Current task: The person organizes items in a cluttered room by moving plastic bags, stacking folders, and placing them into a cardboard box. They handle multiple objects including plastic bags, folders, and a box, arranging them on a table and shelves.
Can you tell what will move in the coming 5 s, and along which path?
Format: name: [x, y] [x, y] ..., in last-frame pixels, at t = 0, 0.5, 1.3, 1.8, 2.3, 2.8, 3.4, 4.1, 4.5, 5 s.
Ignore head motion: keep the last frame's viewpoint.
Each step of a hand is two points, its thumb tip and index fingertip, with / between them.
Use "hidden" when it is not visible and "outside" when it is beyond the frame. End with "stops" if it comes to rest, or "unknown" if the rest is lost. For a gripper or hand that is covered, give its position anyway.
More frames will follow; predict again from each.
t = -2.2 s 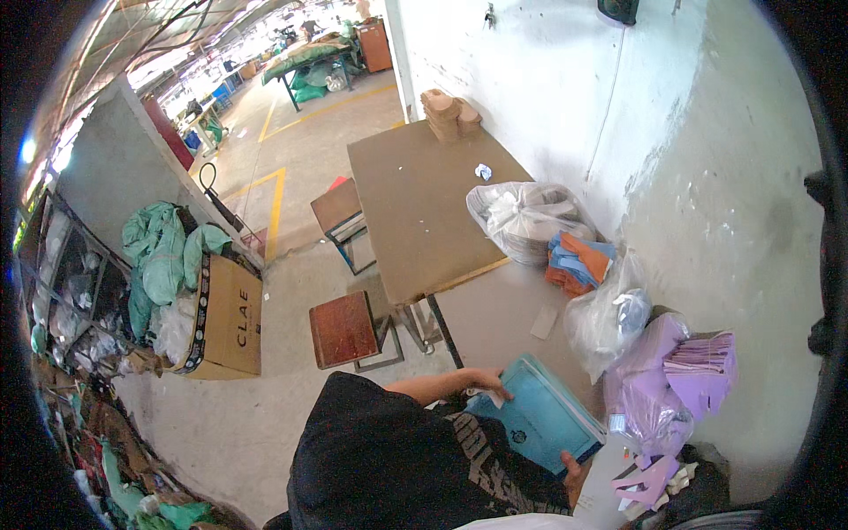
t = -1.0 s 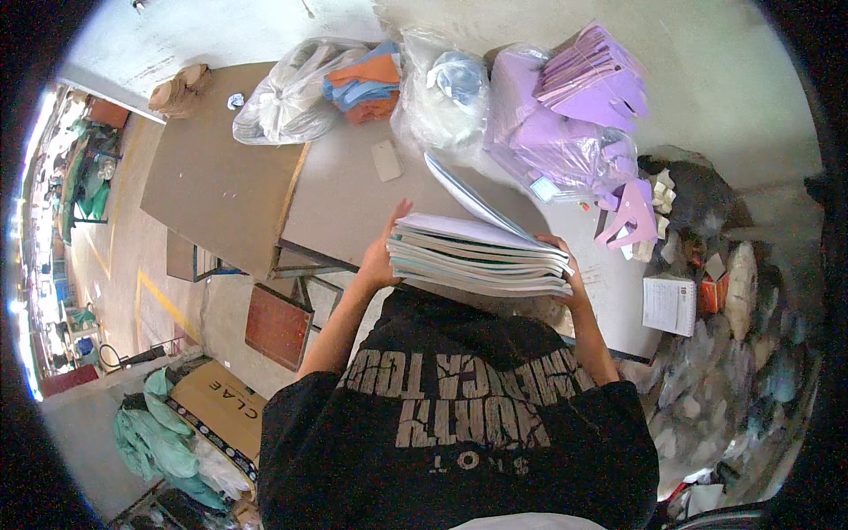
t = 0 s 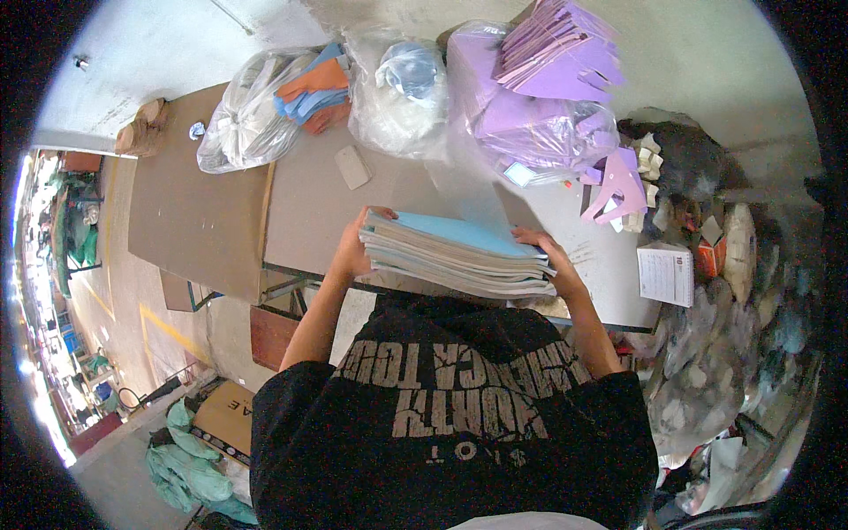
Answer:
stack of blue booklets: [457, 252] [444, 267] [446, 272] [452, 266] [446, 252] [391, 286] [291, 470] [302, 515] outside outside
left hand: [397, 256]/[391, 214] [389, 258]/[389, 228] [393, 242]/[400, 225] [395, 248]/[397, 211] [415, 263]/[400, 217] [361, 357]/[350, 349] [325, 487]/[314, 465] [321, 520]/[327, 512] outside outside
right hand: [520, 281]/[520, 241] [508, 300]/[505, 270] [497, 294]/[490, 250] [428, 301]/[429, 240] [460, 282]/[460, 244] [428, 290]/[401, 242] [275, 477]/[259, 461] [283, 517]/[283, 509] outside outside

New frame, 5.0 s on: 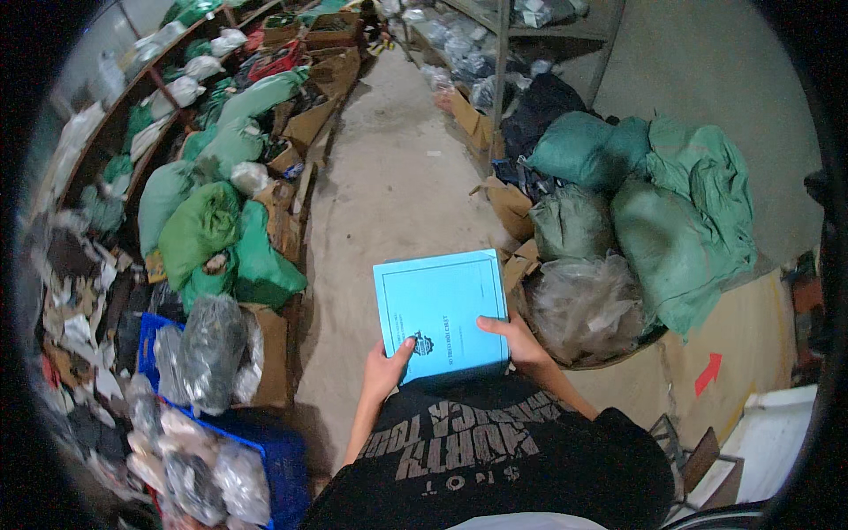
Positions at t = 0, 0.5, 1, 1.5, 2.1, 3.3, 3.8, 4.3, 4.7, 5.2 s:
stack of blue booklets: [441, 315] [387, 164] [365, 102] [399, 72] [395, 96] [352, 105] [357, 104] [352, 114] [366, 102] [365, 103]
open cardboard box with booklets: [472, 121] [472, 121] [472, 121] [472, 121] [472, 121] [460, 128] [456, 133] [454, 150] [462, 139] [458, 141]
left hand: [410, 340]/[404, 341] [363, 189]/[362, 198] [345, 111]/[345, 121] [380, 76]/[380, 83] [381, 87]/[376, 101] [340, 95]/[334, 103] [346, 92]/[340, 101] [341, 100]/[333, 108] [355, 90]/[349, 97] [353, 92]/[349, 97]
right hand: [479, 321]/[476, 306] [414, 155]/[416, 154] [382, 92]/[392, 97] [413, 62]/[418, 69] [432, 93]/[445, 100] [435, 138]/[439, 139] [440, 146]/[451, 151] [454, 168]/[449, 178] [469, 150]/[471, 168] [462, 147]/[458, 158]

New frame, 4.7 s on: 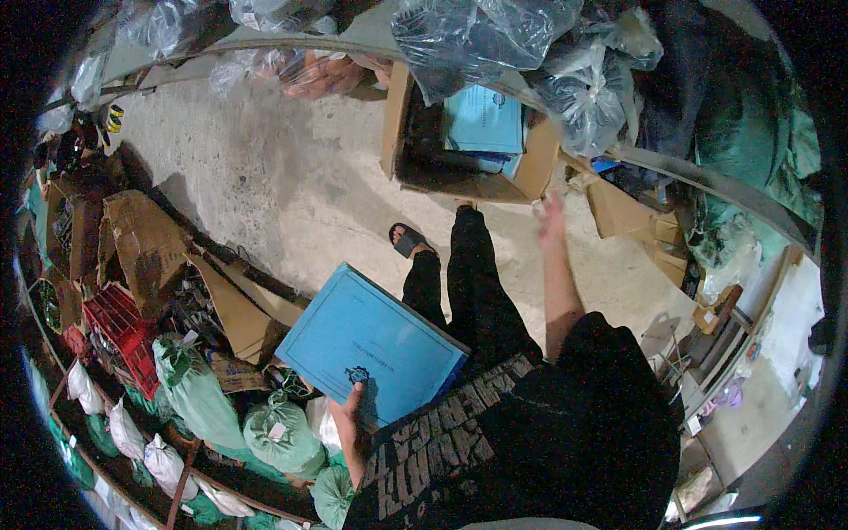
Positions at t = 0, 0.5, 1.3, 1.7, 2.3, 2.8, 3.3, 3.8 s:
stack of blue booklets: [371, 346] [363, 340] [354, 348] [350, 351] [314, 370] [281, 399] [336, 388] [415, 409]
open cardboard box with booklets: [470, 136] [474, 149] [472, 140] [482, 110] [520, 80] stops
left hand: [358, 386]/[348, 377] [347, 377]/[330, 365] [343, 389]/[324, 372] [338, 389]/[324, 371] [320, 405]/[314, 383] [307, 451]/[302, 418] [337, 447]/[318, 398] [388, 453]/[375, 410]
right hand: [552, 185]/[553, 188] [528, 182]/[519, 186] [525, 182]/[536, 182] [545, 169]/[562, 161] [482, 139]/[485, 131] [330, 234]/[336, 229] [348, 366]/[326, 311] [482, 425]/[462, 346]

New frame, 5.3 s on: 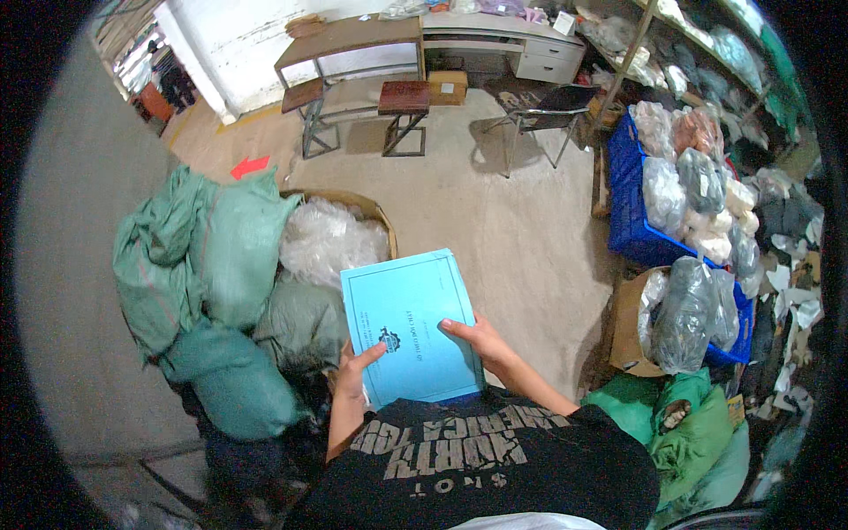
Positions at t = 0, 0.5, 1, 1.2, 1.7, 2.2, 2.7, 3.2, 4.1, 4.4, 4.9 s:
stack of blue booklets: [412, 329] [419, 333] [400, 328] [395, 334] [397, 344] [415, 375] [436, 408] [491, 420] [454, 253] [439, 253] [422, 241]
crumpled beige scrap: hidden hidden hidden hidden hidden hidden hidden [357, 501] [330, 373] [325, 327] [271, 382]
small white rounded card: hidden hidden hidden hidden hidden [263, 194] [263, 194] [263, 194] [291, 269] [293, 274] [306, 367]
left hand: [381, 346]/[378, 328] [383, 342]/[387, 326] [370, 347]/[369, 325] [367, 354]/[364, 328] [368, 365]/[364, 336] [387, 403]/[386, 371] [409, 441]/[380, 390] [319, 500]/[337, 494] [316, 269]/[294, 292] [295, 292]/[298, 292] [234, 386]/[230, 382]
right hand: [442, 322]/[442, 317] [450, 331]/[452, 321] [422, 321]/[426, 309] [423, 329]/[426, 314] [428, 331]/[427, 311] [448, 362]/[441, 336] [486, 392]/[467, 348] [535, 413]/[524, 381] [483, 233]/[482, 228] [467, 236]/[467, 230] [459, 221]/[454, 225]

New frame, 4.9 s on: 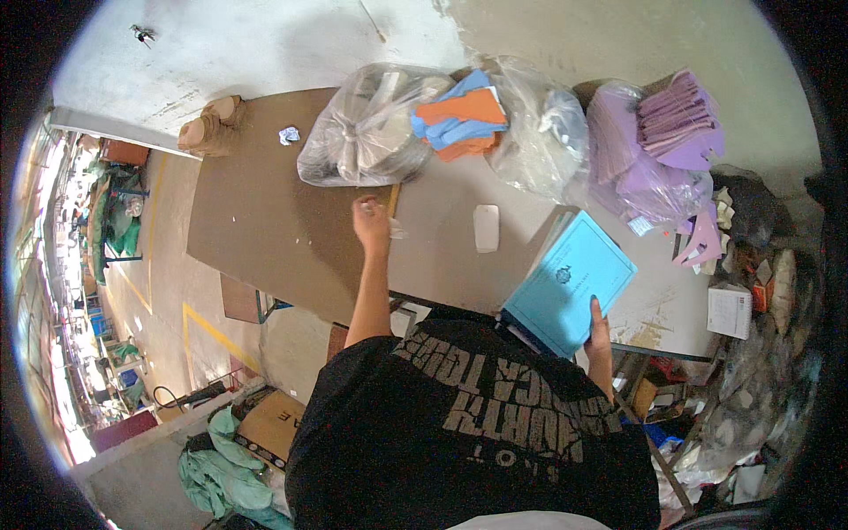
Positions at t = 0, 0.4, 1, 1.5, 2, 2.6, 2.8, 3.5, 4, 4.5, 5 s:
stack of blue booklets: [567, 282] [573, 288] [535, 320] [533, 327] [533, 316] [542, 308] stops
crumpled beige scrap: [396, 231] [301, 184] hidden hidden hidden [334, 285] [424, 336] hidden hidden hidden hidden
crumpled blue-white paper ball: [289, 135] [289, 135] [296, 149] [304, 163] [310, 206] [355, 248] [460, 307] [542, 349] hidden hidden hidden
grey desk drawer: hidden hidden hidden hidden hidden hidden hidden hidden [612, 395] [620, 387] [617, 378]
left hand: [371, 204]/[370, 197] [289, 152]/[282, 147] [284, 161]/[276, 158] [313, 170]/[307, 155] [339, 183]/[319, 159] [343, 229]/[330, 219] [442, 280]/[438, 267] [516, 330]/[507, 327] [508, 323]/[499, 320] [509, 313]/[498, 309] [497, 301]/[484, 296]
right hand: [594, 301]/[587, 295] [598, 301]/[588, 299] [559, 334]/[553, 336] [560, 335]/[558, 336] [576, 308]/[599, 299] [589, 404]/[594, 409] [583, 402]/[579, 405] [612, 373]/[606, 366] [614, 388]/[610, 382] [614, 387]/[606, 387] [620, 375]/[613, 379]

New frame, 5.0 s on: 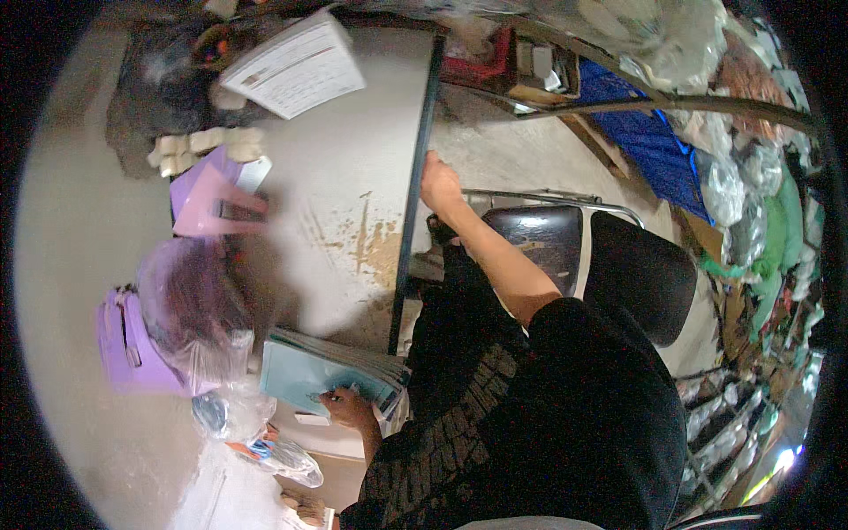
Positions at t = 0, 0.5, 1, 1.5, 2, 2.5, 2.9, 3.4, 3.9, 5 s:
crumpled blue-white paper ball: hidden hidden hidden hidden [337, 394] [341, 390] [342, 386] [344, 389] [345, 396] [347, 379]
grey desk drawer: [428, 166] [410, 167] [410, 167] hidden hidden hidden hidden hidden hidden hidden
grey desk drawer with wooden interior: hidden [420, 162] [427, 166] [476, 177] [485, 173] [485, 173] [485, 173] [485, 173] [485, 173] hidden
dark grey cloth: hidden hidden hidden [425, 177] [434, 171] [409, 170] [415, 157] [415, 157] hidden hidden
flat brown box with white labels: hidden hidden hidden [441, 144] [441, 144] [441, 144] [441, 144] [445, 146] [445, 150] [446, 202]
left hand: [333, 391]/[332, 392] [334, 393]/[325, 401] [324, 399]/[320, 403] [316, 398]/[318, 402] [322, 392]/[317, 394] [323, 388]/[319, 390] [327, 387]/[322, 389] [323, 389]/[325, 392] [323, 393]/[323, 396] [327, 382]/[326, 382]
right hand: [423, 159]/[429, 164] [420, 151]/[426, 152] [433, 163]/[438, 160] [477, 171]/[485, 163] [472, 185]/[477, 170] [399, 221]/[397, 204] [435, 188]/[432, 179] [449, 184]/[463, 180] [436, 177]/[449, 182] [497, 252]/[491, 229]

